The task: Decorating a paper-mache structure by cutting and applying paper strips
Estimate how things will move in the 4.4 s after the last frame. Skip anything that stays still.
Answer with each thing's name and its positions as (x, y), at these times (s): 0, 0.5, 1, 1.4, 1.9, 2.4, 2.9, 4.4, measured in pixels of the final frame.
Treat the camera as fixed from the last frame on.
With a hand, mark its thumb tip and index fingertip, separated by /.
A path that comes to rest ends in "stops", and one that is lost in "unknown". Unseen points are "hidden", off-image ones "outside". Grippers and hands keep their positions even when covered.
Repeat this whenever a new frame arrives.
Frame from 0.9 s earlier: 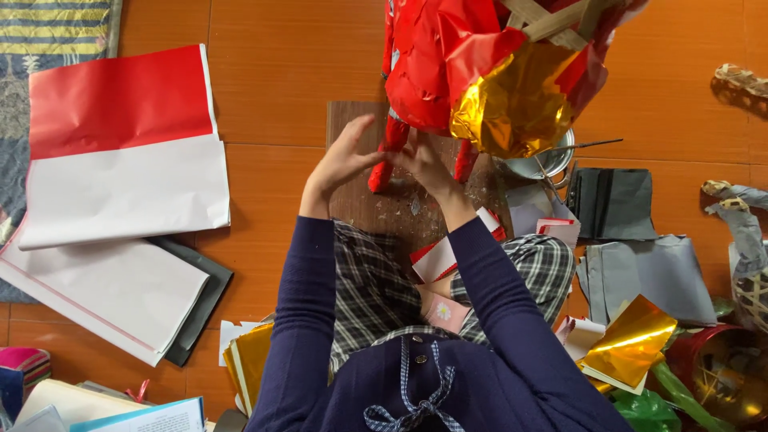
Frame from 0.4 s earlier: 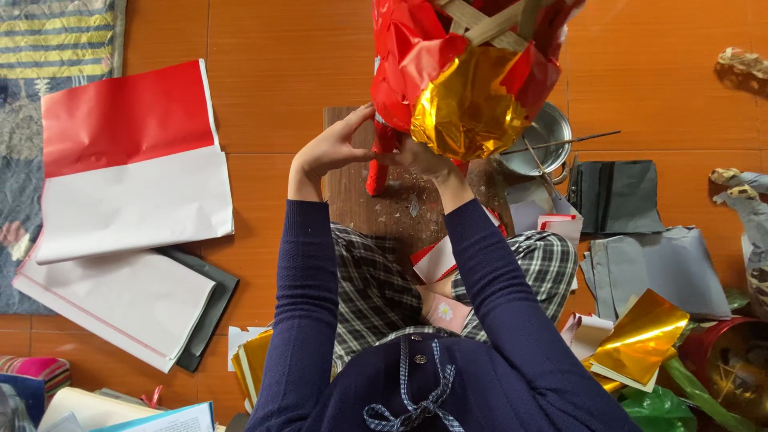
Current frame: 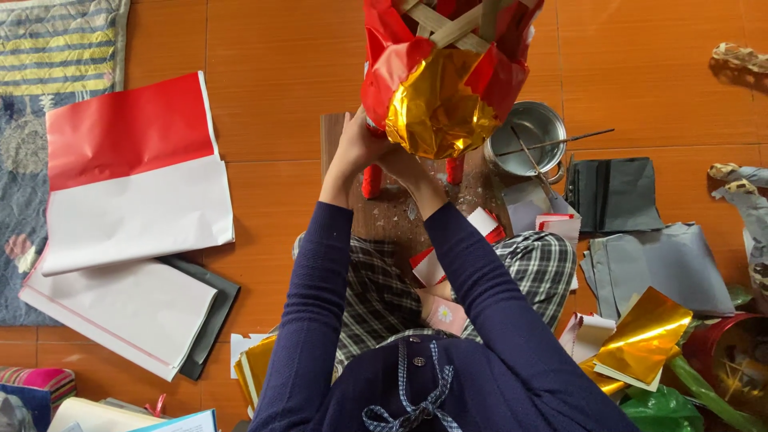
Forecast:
red paper strip with white back: (442, 258) (442, 258) (442, 258) (442, 258) (442, 258) (445, 236) (398, 214) (393, 208)
wooden glue applicator stick: (530, 158) (530, 158) (530, 158) (530, 158) (520, 156) (499, 175) (471, 206) (403, 274)
left hand: (402, 145)/(387, 108) (389, 125)/(378, 127) (398, 139)/(356, 88) (428, 241)/(417, 234) (426, 256)/(421, 247) (423, 242)/(423, 239) (406, 233)/(405, 233) (403, 233)/(407, 226)
right hand: (372, 144)/(366, 126) (356, 155)/(364, 122) (379, 218)/(397, 184) (423, 253)/(419, 245) (531, 186)/(539, 161) (518, 199)/(514, 192) (497, 241)/(489, 233) (438, 312)/(431, 294)

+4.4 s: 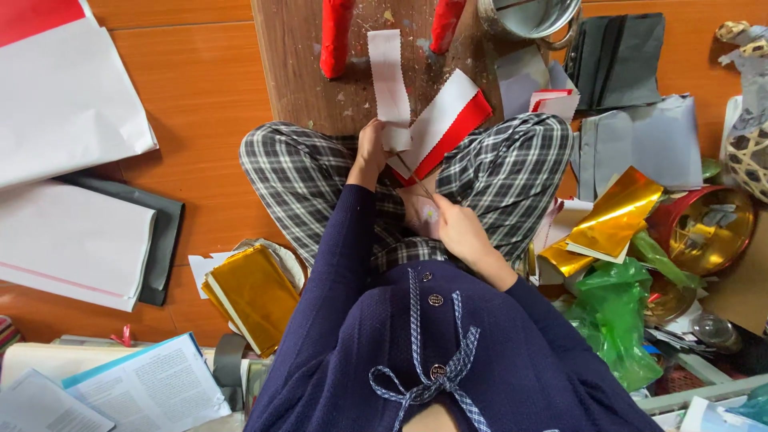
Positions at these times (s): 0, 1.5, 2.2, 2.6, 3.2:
red paper strip with white back: (389, 90) (402, 96) (451, 126) (631, 120) hidden
wooden glue applicator stick: (419, 181) (527, 77) outside stops
left hand: (387, 124)/(389, 115) (393, 122)/(395, 114) (404, 85)/(411, 80) (363, 99)/(374, 68) unknown
right hand: (442, 216)/(431, 196) (491, 131)/(495, 111) (449, 100)/(450, 98) (712, 8)/(719, 4) unknown

